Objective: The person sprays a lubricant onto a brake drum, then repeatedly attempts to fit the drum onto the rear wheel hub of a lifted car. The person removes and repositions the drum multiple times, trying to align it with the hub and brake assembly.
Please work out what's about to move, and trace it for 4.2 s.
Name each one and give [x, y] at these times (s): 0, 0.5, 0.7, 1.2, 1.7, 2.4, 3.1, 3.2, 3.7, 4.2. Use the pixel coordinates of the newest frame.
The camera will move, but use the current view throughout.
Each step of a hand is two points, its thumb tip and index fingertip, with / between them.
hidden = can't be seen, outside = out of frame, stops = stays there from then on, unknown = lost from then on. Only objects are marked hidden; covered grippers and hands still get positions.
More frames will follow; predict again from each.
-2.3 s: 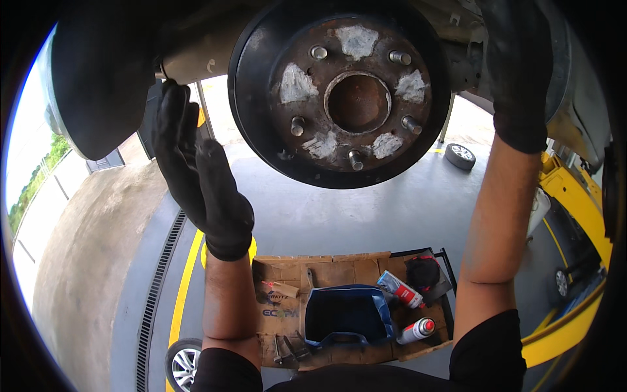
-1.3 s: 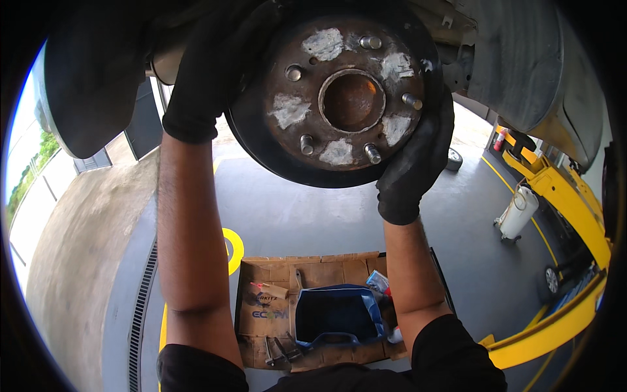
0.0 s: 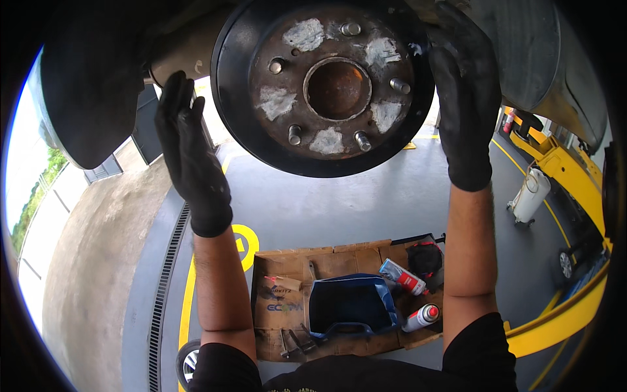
left hand: [167, 103]/[164, 70] outside outside [224, 54]/[212, 41] [232, 58]/[218, 32] [239, 110]/[237, 110] [233, 56]/[224, 69] [243, 39]/[228, 24] [138, 30]/outside [189, 69]/[181, 36]
right hand: [428, 58]/[436, 23] [399, 134]/[441, 96] [360, 189]/[408, 158] [410, 30]/[407, 33] [389, 2]/[405, 16] outside [385, 25]/[395, 18] [413, 49]/[410, 46] [405, 103]/[429, 81] [469, 77]/[471, 53]

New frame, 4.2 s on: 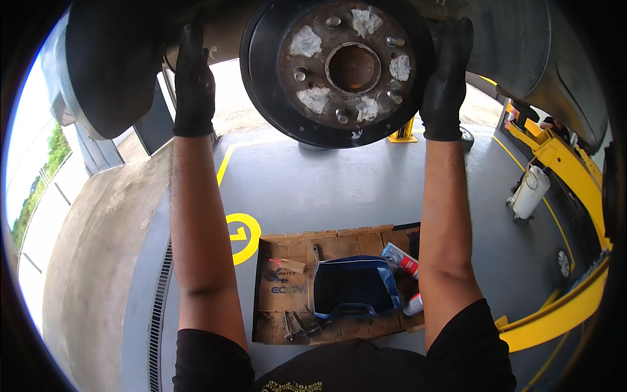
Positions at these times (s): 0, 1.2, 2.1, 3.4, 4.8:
black brake drum with rusty face: [342, 65] [348, 68] [281, 275] [265, 296] [268, 297]
left hand: [214, 50]/[207, 20] [288, 4]/outside [202, 275]/[215, 257] [241, 270]/[249, 275] [361, 65]/[359, 4]
right hand: [464, 66]/[467, 46] [426, 61]/[433, 34] [327, 287]/[351, 242] [399, 342]/[403, 341] [482, 213]/[496, 179]

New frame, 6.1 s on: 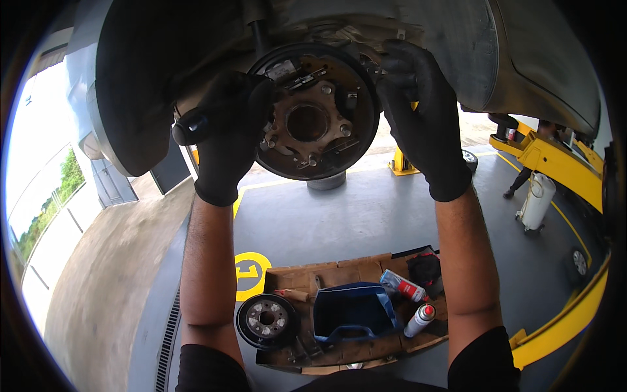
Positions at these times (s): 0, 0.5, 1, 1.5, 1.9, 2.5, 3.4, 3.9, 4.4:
screwdriver with black and blue handle: [199, 124] [211, 93] [220, 75] [245, 63] [229, 59] [217, 66] [270, 43] hidden hidden
left hand: [270, 95]/[265, 87] [272, 83]/[275, 72] [281, 82]/[285, 73] [289, 83]/[299, 65] [281, 82]/[290, 66] [277, 81]/[286, 66] [300, 60]/[302, 48] [330, 55]/[323, 53] [339, 61]/[325, 52]
right hand: [380, 84]/[391, 48] [342, 77]/[340, 57] [348, 78]/[344, 56] [346, 78]/[344, 57] [339, 85]/[341, 58] [348, 79]/[342, 58] [348, 80]/[342, 59] [339, 89]/[336, 62] [340, 91]/[340, 63]

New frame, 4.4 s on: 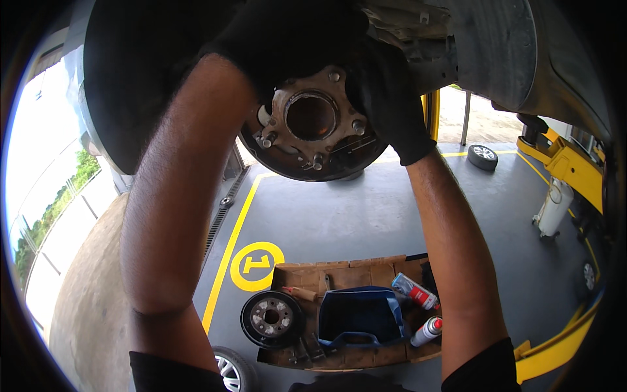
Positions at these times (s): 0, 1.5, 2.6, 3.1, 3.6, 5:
screwdriver with black and blue handle: hidden [277, 6] [201, 78] [253, 42] [204, 73] [253, 29]
left hand: [350, 42]/[333, 31] [304, 29]/[298, 26] [286, 65]/[281, 39] [299, 64]/[302, 45] [284, 71]/[289, 51] [308, 60]/[304, 34]
right hand: [355, 79]/[354, 46] [352, 73]/[348, 42] [358, 66]/[357, 42] [355, 71]/[349, 46] [361, 67]/[355, 42] [351, 77]/[349, 50]

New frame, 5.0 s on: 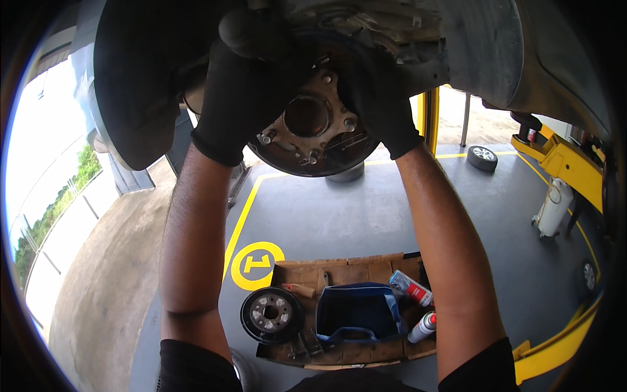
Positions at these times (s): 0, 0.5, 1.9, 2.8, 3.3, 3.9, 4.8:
screwdriver with black and blue handle: [255, 37] [240, 52] [219, 63] [248, 39] [179, 264] [221, 316] [389, 343]
left hand: [304, 65]/[300, 42] [285, 67]/[283, 50] [288, 71]/[289, 48] [299, 48]/[298, 47] [201, 259]/[193, 266] [231, 320]/[229, 325] [355, 336]/[358, 317]
right hand: [345, 80]/[343, 55] [351, 72]/[348, 48] [351, 72]/[347, 48] [352, 73]/[348, 49] [382, 44]/[383, 11] [376, 17]/outside [409, 350]/[413, 341]

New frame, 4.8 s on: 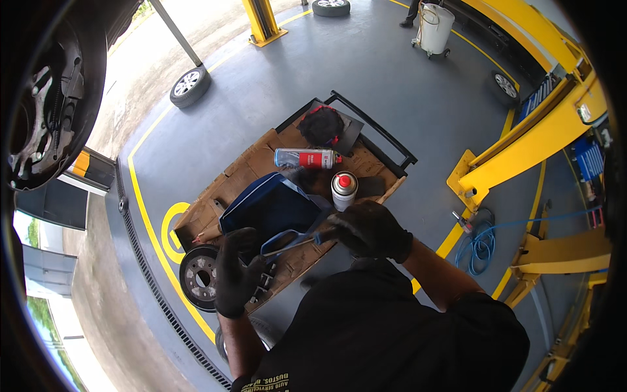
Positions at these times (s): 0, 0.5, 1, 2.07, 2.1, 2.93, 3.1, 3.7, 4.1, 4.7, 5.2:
black brake drum with rusty face: [206, 277] [206, 277] [206, 277] [206, 277] [206, 277] [177, 279] [124, 263] hidden hidden hidden [36, 102]
left hand: [268, 262]/[255, 238] [150, 274]/[123, 255] unknown
right hand: [342, 233]/[339, 221] [381, 171]/[384, 165] [270, 100]/[258, 62] [208, 262]/[200, 248] [209, 262]/[203, 247] [187, 248]/[199, 237] [148, 233]/[157, 202] unknown

